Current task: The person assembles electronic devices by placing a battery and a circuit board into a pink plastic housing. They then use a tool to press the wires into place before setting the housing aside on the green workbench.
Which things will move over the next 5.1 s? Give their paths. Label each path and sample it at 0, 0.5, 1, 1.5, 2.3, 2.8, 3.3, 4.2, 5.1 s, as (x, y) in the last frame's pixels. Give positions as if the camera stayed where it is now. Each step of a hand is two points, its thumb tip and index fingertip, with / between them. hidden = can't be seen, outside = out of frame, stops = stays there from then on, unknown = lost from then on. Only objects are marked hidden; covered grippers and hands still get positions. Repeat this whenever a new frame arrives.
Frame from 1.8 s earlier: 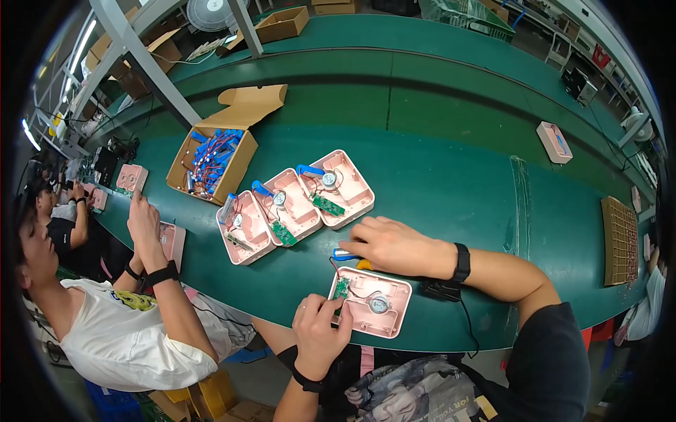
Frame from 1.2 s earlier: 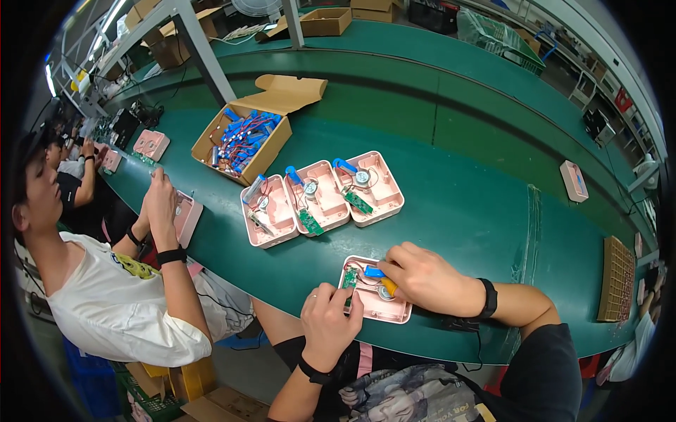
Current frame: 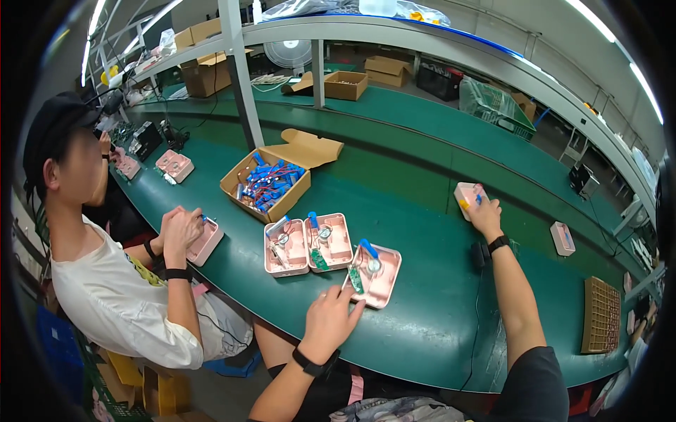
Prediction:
pink housing with wired battery and board: (373, 274) (363, 316) (363, 320) (356, 311) (353, 328) (356, 333) (358, 332) (354, 317) (349, 318)
left hand: (362, 301)/(354, 284) (340, 308)/(336, 307) (348, 304)/(345, 305) (345, 327)/(331, 302) (346, 324)/(343, 303) (349, 326)/(350, 309) (348, 325)/(346, 320) (336, 319)/(333, 316) (335, 319)/(333, 315)
right hand: (466, 213)/(481, 196) (382, 300)/(376, 284) (384, 293)/(372, 283) (383, 295)/(374, 288) (368, 318)/(362, 307) (370, 320)/(364, 310) (367, 319)/(363, 310) (377, 306)/(365, 292) (368, 319)/(356, 306)

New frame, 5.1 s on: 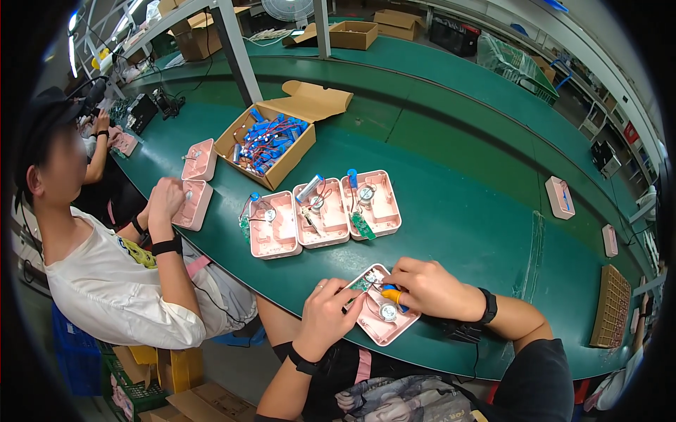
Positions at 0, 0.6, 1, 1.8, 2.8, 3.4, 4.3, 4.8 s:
pink housing with wired battery and board: (382, 306) (377, 302) (379, 296) (491, 160) (562, 199) stops
pink housing with wired battery and board: (371, 205) (371, 205) (371, 205) (375, 221) (354, 303) (359, 298) (372, 314) (378, 314)
left hand: (360, 297)/(357, 292) (358, 295)/(356, 292) (358, 291)/(352, 283) (389, 264)/(377, 243) (329, 292)/(320, 278) (343, 279)/(338, 271) (356, 303)/(348, 282) (353, 303)/(354, 293)
right hand: (398, 296)/(385, 282) (397, 314)/(387, 279) (389, 327)/(384, 271) (485, 169)/(498, 155) (383, 284)/(361, 263) (377, 282)/(362, 274) (383, 288)/(374, 284) (381, 292)/(371, 285)

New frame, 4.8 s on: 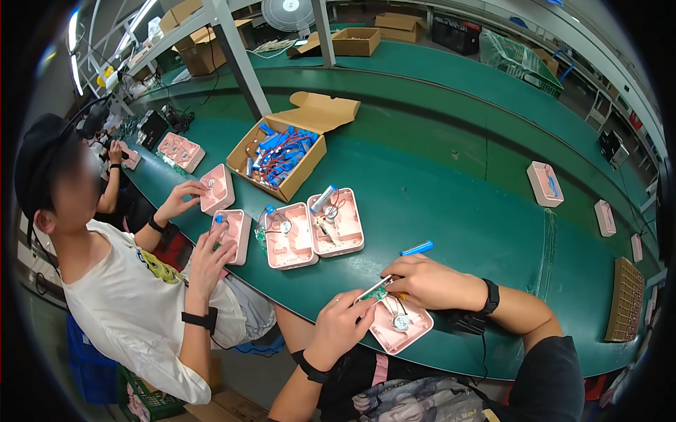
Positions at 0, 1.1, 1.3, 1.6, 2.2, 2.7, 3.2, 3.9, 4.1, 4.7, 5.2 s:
pink housing with wired battery and board: (397, 320) (408, 311) (412, 312) (411, 311) (408, 309) (435, 288) (492, 161) (519, 182) stops
pink housing with wired battery and board: (336, 222) (336, 222) (336, 222) (336, 222) (336, 222) (336, 222) (385, 268) (380, 304) (381, 311) (384, 306) (393, 302)
left hand: (373, 309)/(373, 299) (361, 309)/(362, 301) (360, 309)/(360, 302) (361, 309)/(362, 302) (361, 308)/(360, 303) (380, 280)/(363, 257) (376, 296)/(361, 282) (362, 295)/(358, 288) (363, 292)/(360, 289) (367, 290)/(365, 282) (372, 303)/(362, 276)
right hand: (400, 297)/(390, 290) (410, 271)/(395, 257) (406, 295)/(383, 278) (406, 308)/(386, 294) (404, 315)/(399, 294) (433, 309)/(429, 268) (481, 169)/(496, 157) (419, 301)/(395, 303) (419, 298)/(395, 294) (400, 295)/(387, 288) (404, 272)/(397, 263)

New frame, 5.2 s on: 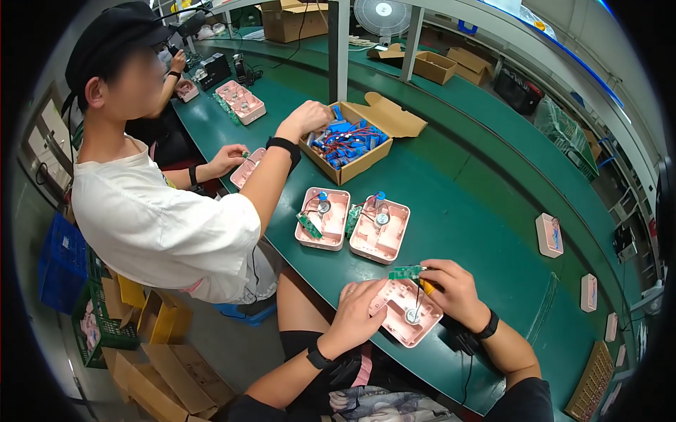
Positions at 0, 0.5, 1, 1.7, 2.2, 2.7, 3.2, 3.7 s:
pink housing with wired battery and board: (408, 311) (412, 323) (416, 324) (420, 324) (415, 312) (421, 310) (418, 311) (420, 305)
left hand: (384, 307)/(384, 279) (395, 308)/(397, 286) (393, 307)/(393, 302) (393, 308)/(394, 303) (382, 302)/(383, 298) stops
right hand: (425, 287)/(422, 276) (416, 305)/(413, 296) (417, 306)/(415, 298) (418, 302)/(412, 298) (433, 293)/(424, 284) (422, 313)/(412, 298) (419, 308)/(411, 295) (409, 352)/(421, 320)

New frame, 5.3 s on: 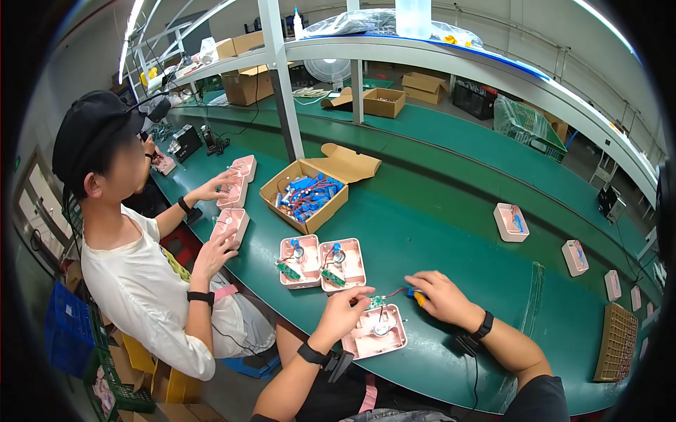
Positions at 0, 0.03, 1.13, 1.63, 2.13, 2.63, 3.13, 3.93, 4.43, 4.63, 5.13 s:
pink housing with wired battery and board: (376, 331) (375, 331) (384, 333) (388, 338) (389, 339) (387, 338) (382, 324) (375, 316) stops
left hand: (367, 300)/(370, 289) (366, 300)/(369, 289) (371, 341)/(364, 309) (378, 334)/(373, 318) (381, 335)/(379, 327) (381, 334)/(379, 328) (371, 327)/(369, 324) (363, 327)/(361, 324) (365, 329)/(363, 326) (365, 327)/(363, 324) (378, 329)/(373, 322)
right hand: (412, 303)/(405, 288) (411, 302)/(402, 287) (406, 317)/(396, 309) (401, 324)/(394, 319) (400, 327)/(395, 322) (400, 327)/(396, 321) (414, 312)/(399, 302) (413, 310)/(401, 294) (401, 328)/(388, 314) (401, 327)/(387, 311) (395, 357)/(401, 317)

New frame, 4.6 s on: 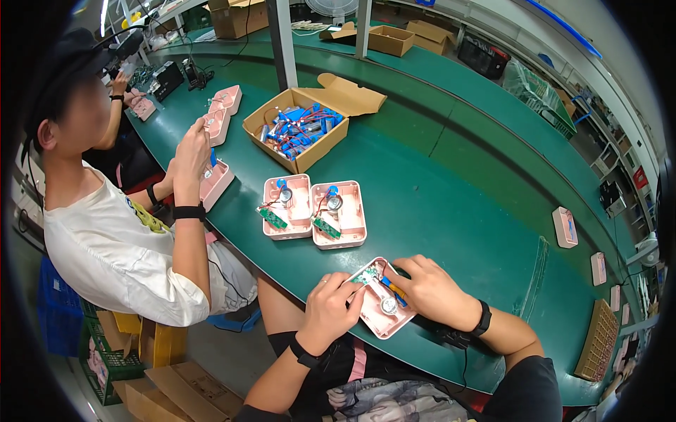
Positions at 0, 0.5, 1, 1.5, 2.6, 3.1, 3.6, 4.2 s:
pink housing with wired battery and board: (383, 299) (392, 304) (507, 182) (545, 206) stops
pink housing with wired battery and board: (338, 214) (338, 214) (351, 236) (355, 273) (363, 281) (386, 306) (388, 314) (390, 315)
left hand: (360, 291)/(358, 287) (376, 294)/(370, 286) (355, 277)/(339, 259) (338, 278)/(327, 266) (349, 274)/(345, 257) (366, 293)/(368, 262) (370, 296)/(369, 273) (369, 296)/(370, 290)
right hand: (402, 293)/(387, 274) (393, 327)/(402, 281) (498, 185)/(513, 171) (440, 241)/(439, 216) (397, 274)/(385, 262) (406, 273)/(397, 264) (399, 290)/(390, 281) (398, 292)/(389, 285)

